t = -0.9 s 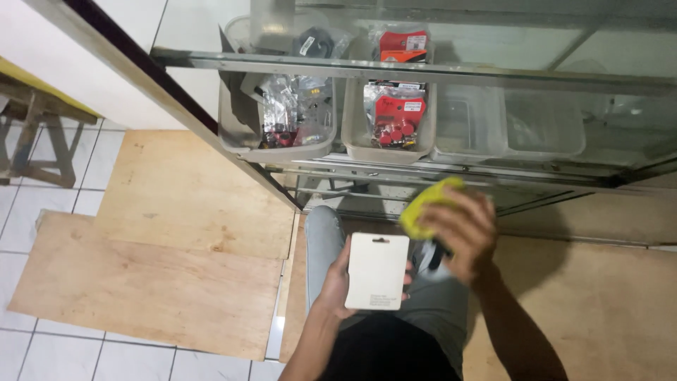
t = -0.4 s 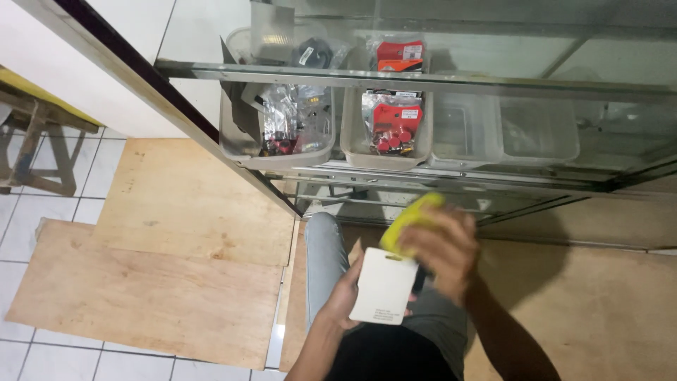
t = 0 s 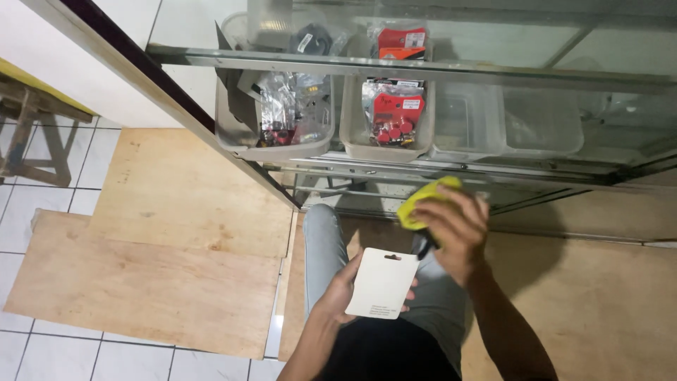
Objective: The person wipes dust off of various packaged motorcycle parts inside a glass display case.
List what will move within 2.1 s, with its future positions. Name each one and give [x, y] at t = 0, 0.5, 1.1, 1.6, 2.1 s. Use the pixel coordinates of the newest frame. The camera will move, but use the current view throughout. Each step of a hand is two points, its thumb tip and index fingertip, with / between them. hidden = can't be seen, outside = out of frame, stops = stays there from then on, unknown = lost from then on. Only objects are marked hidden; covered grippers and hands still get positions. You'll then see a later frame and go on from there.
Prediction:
white carded parts package: [382, 284] [376, 276] [369, 272] [362, 270] [342, 257]
yellow cleaning brush: [427, 203] [394, 241] [399, 235] [393, 251] [357, 338]
left hand: [361, 248]/[407, 262] [346, 242]/[388, 248] [335, 242]/[383, 245] [333, 242]/[374, 243] [294, 237]/[351, 219]
right hand: [419, 232]/[414, 225] [388, 264]/[385, 258] [392, 259]/[392, 253] [385, 278]/[384, 274] [367, 378]/[360, 361]

